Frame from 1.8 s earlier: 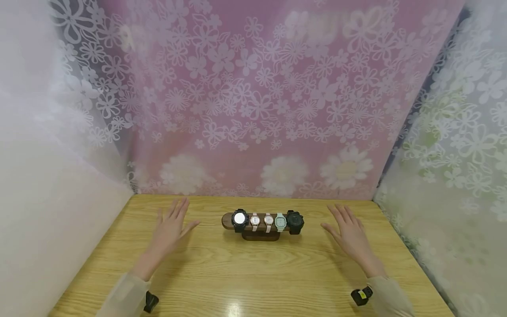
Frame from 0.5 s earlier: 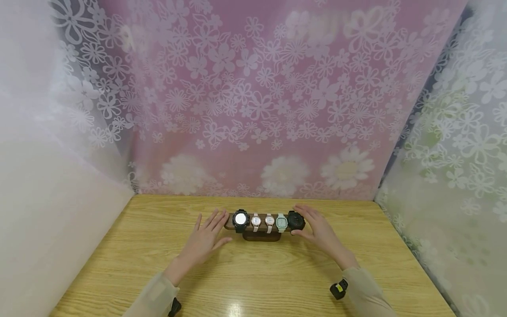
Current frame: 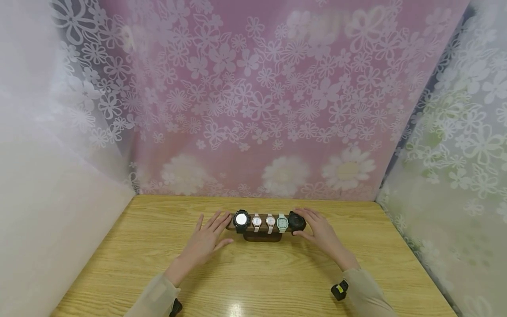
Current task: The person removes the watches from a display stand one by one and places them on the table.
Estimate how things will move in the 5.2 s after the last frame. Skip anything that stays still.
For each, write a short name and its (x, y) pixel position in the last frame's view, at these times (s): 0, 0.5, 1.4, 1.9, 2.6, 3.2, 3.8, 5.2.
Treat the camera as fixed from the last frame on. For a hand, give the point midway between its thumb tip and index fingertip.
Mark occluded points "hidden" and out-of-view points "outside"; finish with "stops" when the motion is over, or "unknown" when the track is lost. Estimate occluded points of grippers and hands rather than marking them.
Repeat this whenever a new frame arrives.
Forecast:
black sports watch: (296, 222) (301, 222) (322, 225) (336, 229) (345, 239) (340, 240) (333, 240) (337, 240)
right hand: (299, 221) (303, 222) (323, 224) (336, 228) (346, 238) (339, 238) (332, 239) (327, 224)

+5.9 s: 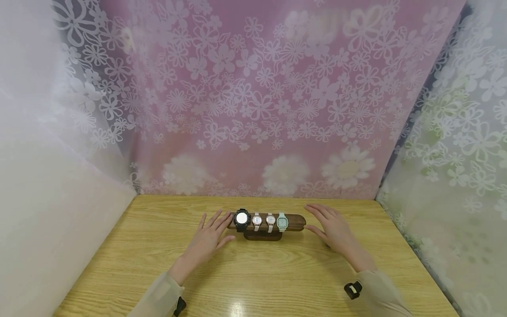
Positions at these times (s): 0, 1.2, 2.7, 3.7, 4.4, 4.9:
mint green watch: (282, 223) (282, 224) (299, 224) (319, 223) (345, 221) (364, 226)
right hand: (310, 216) (283, 221) (299, 222) (318, 221) (344, 219) (361, 224)

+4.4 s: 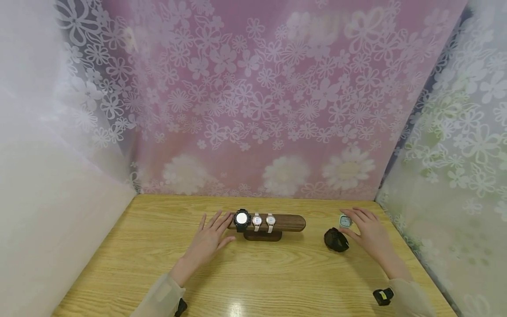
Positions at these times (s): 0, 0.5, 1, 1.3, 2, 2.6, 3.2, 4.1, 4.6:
mint green watch: (345, 221) (364, 227) (369, 236) (364, 238) (357, 241) (359, 244) (365, 245) stops
right hand: (344, 220) (360, 225) (368, 235) (365, 238) (359, 241) (360, 242) (350, 226) (325, 225) (305, 221)

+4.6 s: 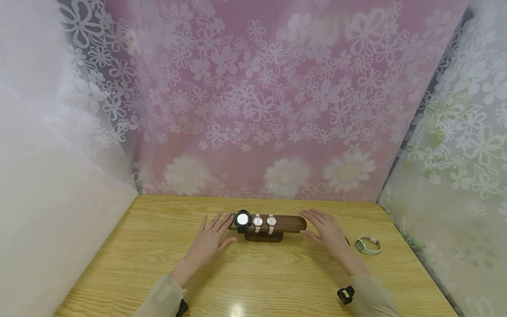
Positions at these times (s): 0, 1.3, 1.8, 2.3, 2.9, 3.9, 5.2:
small pale pink watch: (272, 222) (271, 223) (277, 223) (287, 223) (295, 224) (313, 225) (388, 236)
right hand: (306, 222) (270, 223) (277, 223) (287, 223) (296, 223) (312, 223) (387, 235)

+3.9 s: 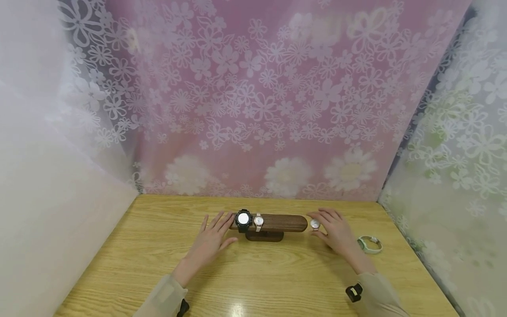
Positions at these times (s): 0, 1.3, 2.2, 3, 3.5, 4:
small pale pink watch: (314, 225) (389, 235) (394, 251) (392, 252) (400, 255) (400, 255)
right hand: (313, 222) (388, 234) (394, 251) (392, 250) (392, 241) (377, 226)

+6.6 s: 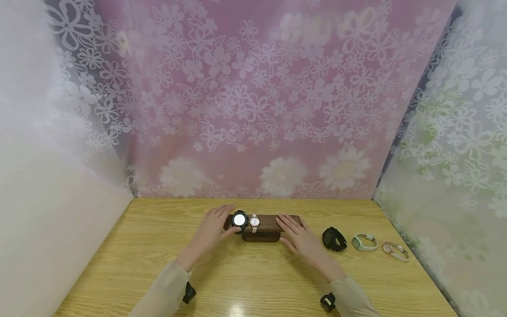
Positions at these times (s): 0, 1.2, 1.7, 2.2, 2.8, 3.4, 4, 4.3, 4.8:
black watch with reflective round face: (240, 221) (228, 221) (211, 222) (198, 223) (183, 233) (189, 236) stops
left hand: (244, 216) (237, 221) (221, 222) (207, 223) (191, 234) (200, 236) (201, 236) (201, 235) (204, 228)

